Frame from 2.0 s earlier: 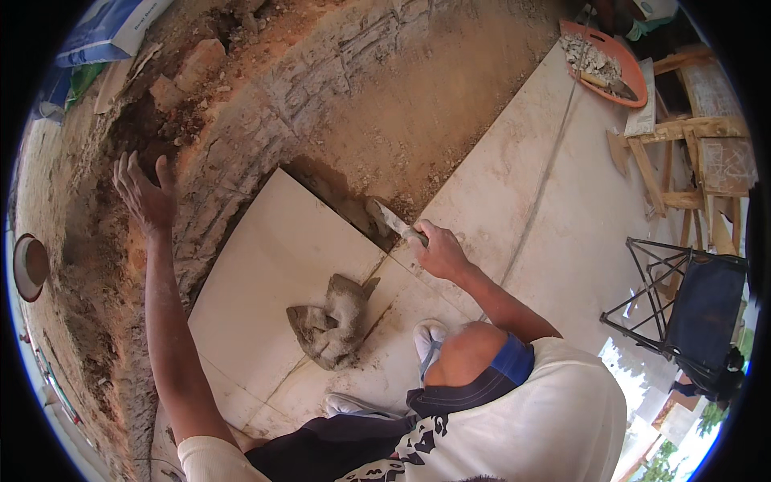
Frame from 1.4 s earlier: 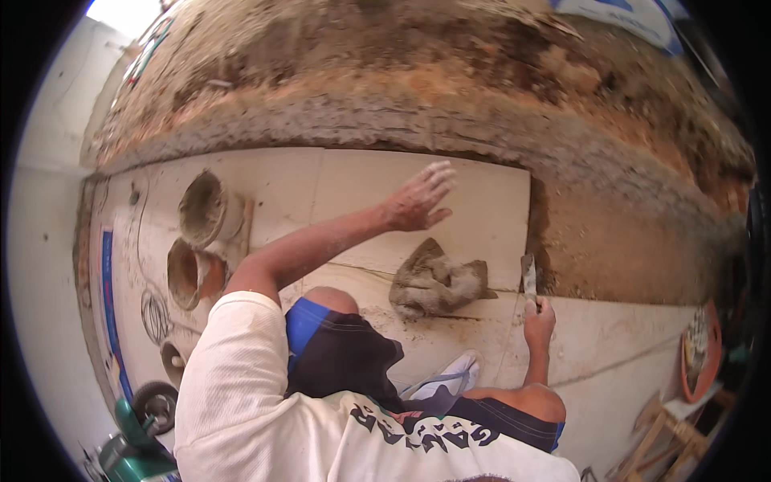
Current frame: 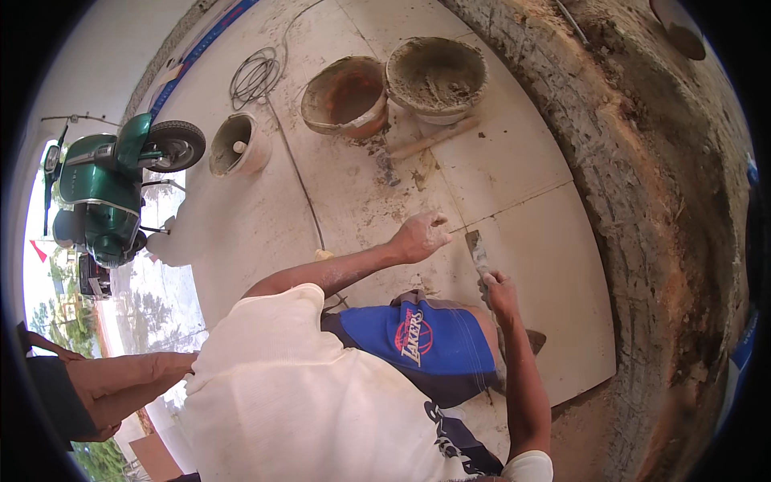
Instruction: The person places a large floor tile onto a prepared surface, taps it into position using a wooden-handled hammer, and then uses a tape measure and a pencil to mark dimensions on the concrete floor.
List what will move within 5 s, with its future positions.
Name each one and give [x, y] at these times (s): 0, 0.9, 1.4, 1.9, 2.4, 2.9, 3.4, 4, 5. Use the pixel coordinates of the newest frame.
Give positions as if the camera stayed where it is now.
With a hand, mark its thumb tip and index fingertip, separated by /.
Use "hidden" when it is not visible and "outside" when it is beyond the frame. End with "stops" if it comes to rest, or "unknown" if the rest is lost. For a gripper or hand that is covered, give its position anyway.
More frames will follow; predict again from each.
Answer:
metal putty knife: [478, 255] [415, 234] [415, 234] [415, 234] [415, 234] hidden hidden hidden hidden
left hand: [446, 236]/[442, 218] [463, 371]/[476, 278] [329, 428]/[328, 382] [181, 309]/[198, 311] [175, 265]/[187, 277] [137, 106]/[144, 120] [159, 144]/[161, 157] [175, 51]/[177, 61] [159, 38]/[160, 44]
right hand: [483, 278]/[481, 276] [587, 335]/[589, 326] outside [611, 472]/[617, 467] [466, 49]/[450, 52] [433, 11]/[445, 21] outside outside outside

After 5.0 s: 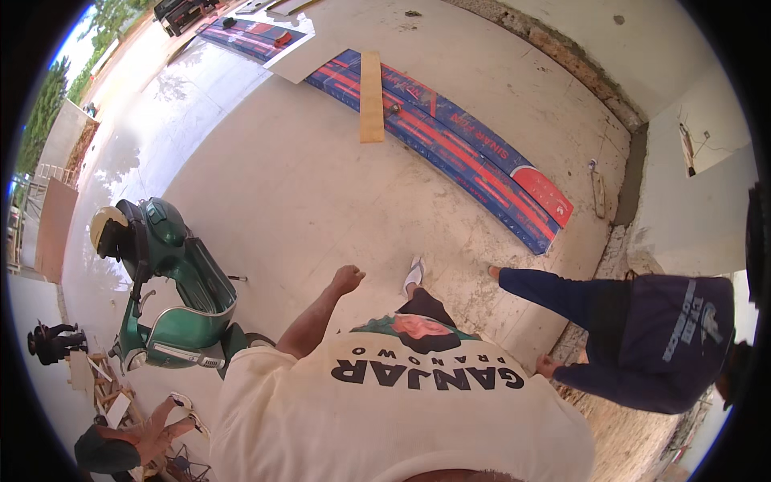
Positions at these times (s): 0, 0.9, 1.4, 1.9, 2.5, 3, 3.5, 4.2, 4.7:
pink pencil with white end: hidden [412, 102] [412, 102] [412, 102] [411, 110] [397, 108] [349, 102] [291, 194] [278, 318]
orange and black tape measure: [394, 108] [394, 108] [394, 108] [394, 108] [394, 108] [394, 113] [353, 107] [298, 204] [302, 304]
left hand: [364, 274]/[357, 276] [353, 186]/[349, 201] [369, 142]/[350, 150] [375, 134]/[348, 143] [370, 126]/[346, 137] [379, 131]/[355, 145] [369, 107]/[344, 114] [298, 207]/[310, 220] [302, 310]/[303, 304]
right hand: [462, 340]/[464, 343] [439, 183]/[441, 183] [433, 132]/[435, 135] [409, 109]/[413, 109] [409, 113]/[411, 113] [391, 115]/[401, 116] [357, 110]/[359, 107] [288, 209]/[296, 205] [296, 312]/[286, 306]

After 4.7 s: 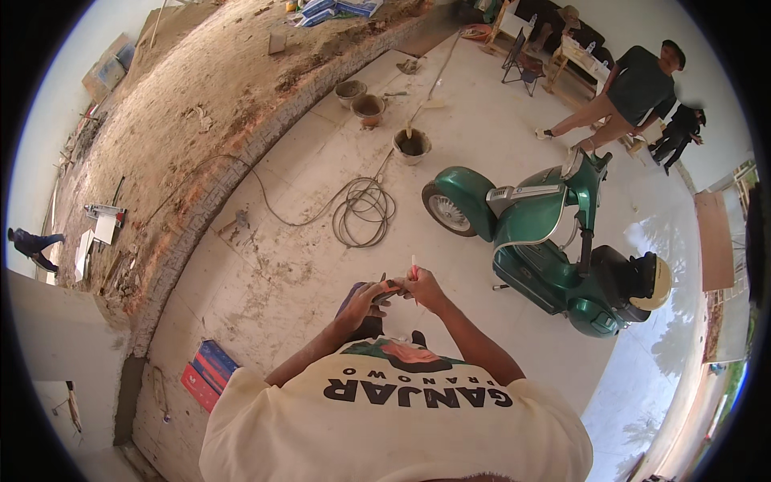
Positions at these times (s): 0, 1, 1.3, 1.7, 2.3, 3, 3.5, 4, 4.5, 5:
pink pencil with white end: [414, 270] [432, 100] [435, 74] [425, 37] [449, 18] [474, 24] [464, 12] outside outside outside
orange and black tape measure: [388, 290] [409, 109] [412, 80] [397, 47] [406, 34] [437, 24] [447, 13] outside stops
left hand: [384, 284]/[392, 290] [415, 103]/[411, 114] [416, 77]/[416, 86] [399, 48]/[404, 56] [411, 41]/[407, 48] [439, 20]/[441, 23] [449, 10]/[451, 12] outside outside outside
right hand: [396, 280]/[409, 284] [416, 105]/[425, 109] [422, 75]/[432, 77] [420, 35]/[427, 37] [444, 16]/[450, 18] [472, 23]/[472, 28] [465, 10]/[467, 14] outside outside outside

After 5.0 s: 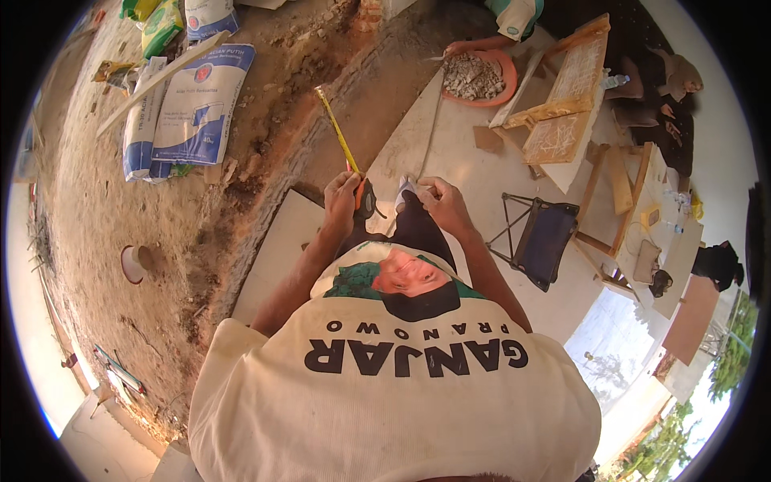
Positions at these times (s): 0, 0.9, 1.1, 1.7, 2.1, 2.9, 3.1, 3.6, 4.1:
pink pencil with white end: [422, 187] [406, 150] [400, 153] [343, 138] [312, 126] [346, 132] [359, 123] [362, 119] [365, 110]
orange and black tape measure: [361, 196] [328, 151] [340, 152] [370, 162] [414, 173] [448, 169] [439, 161] [419, 158] [429, 163]
left hand: [359, 175]/[367, 178] [318, 134]/[326, 134] [327, 132]/[336, 132] [347, 143]/[349, 144] [318, 130]/[322, 132] [358, 132]/[359, 136] [366, 123]/[368, 126] [369, 119]/[369, 121] [371, 113]/[369, 116]
right hand: [424, 194]/[424, 187] [403, 150]/[403, 148] [393, 155]/[393, 151] [366, 150]/[364, 152] [400, 162]/[405, 174] [434, 159]/[440, 167] [429, 151]/[434, 159] [415, 150]/[418, 155] [427, 155]/[429, 158]

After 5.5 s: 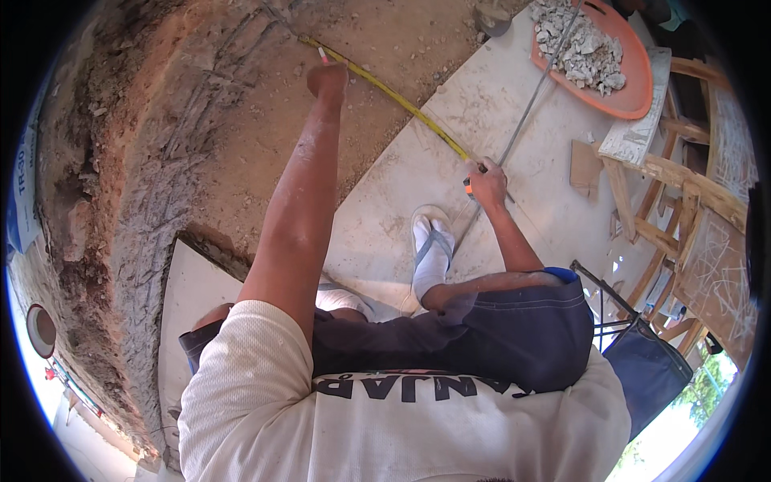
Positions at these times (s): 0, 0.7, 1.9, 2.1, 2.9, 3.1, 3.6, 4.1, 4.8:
pink pencil with white end: [324, 57] [339, 78] [384, 102] [382, 104] [389, 108] [390, 108] [394, 110] [390, 112] [437, 148]
left hand: [345, 61]/[331, 75] [348, 73]/[349, 78] [397, 106]/[384, 97] [395, 106]/[383, 101] [401, 110]/[389, 106] [403, 111]/[391, 106] [407, 112]/[393, 107] [404, 113]/[393, 108] [443, 147]/[432, 142]

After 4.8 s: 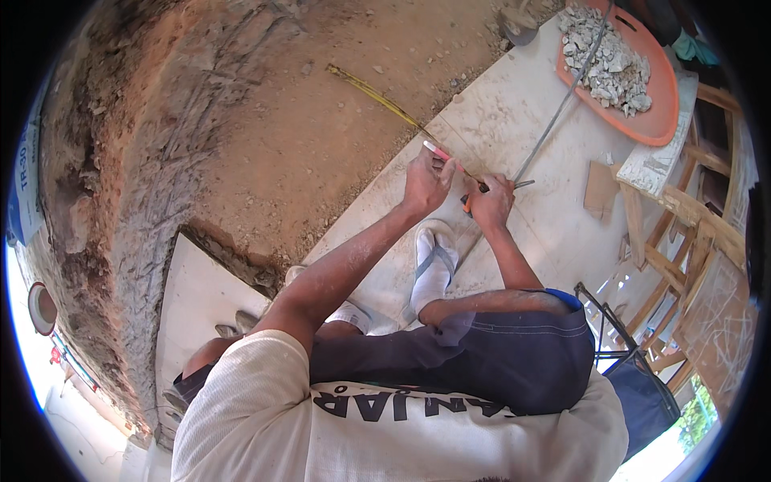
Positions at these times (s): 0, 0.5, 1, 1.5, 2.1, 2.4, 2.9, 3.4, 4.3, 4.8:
pink pencil with white end: [448, 160] [442, 157] [447, 152] [468, 114] [407, 102] [390, 95] [392, 96] [392, 96] [397, 111] [393, 88]
orange and black tape measure: [472, 199] [469, 195] [455, 189] [458, 185] [462, 188] [465, 185] [469, 181] [470, 179] [466, 171] [458, 168]
left hand: [455, 161]/[444, 154] [452, 158]/[445, 158] [454, 150]/[460, 156] [456, 146]/[455, 151] [461, 168]/[445, 153] [467, 173]/[444, 156] [473, 179]/[448, 152] [472, 176]/[450, 153] [465, 171]/[453, 157] [465, 172]/[447, 154]
right hand: [469, 182]/[478, 179] [470, 171]/[475, 174] [471, 159]/[469, 160] [478, 136]/[479, 132] [420, 120]/[425, 114] [407, 112]/[412, 105] [409, 111]/[414, 103] [411, 109]/[414, 102] [409, 120]/[414, 115] [410, 97]/[412, 93]

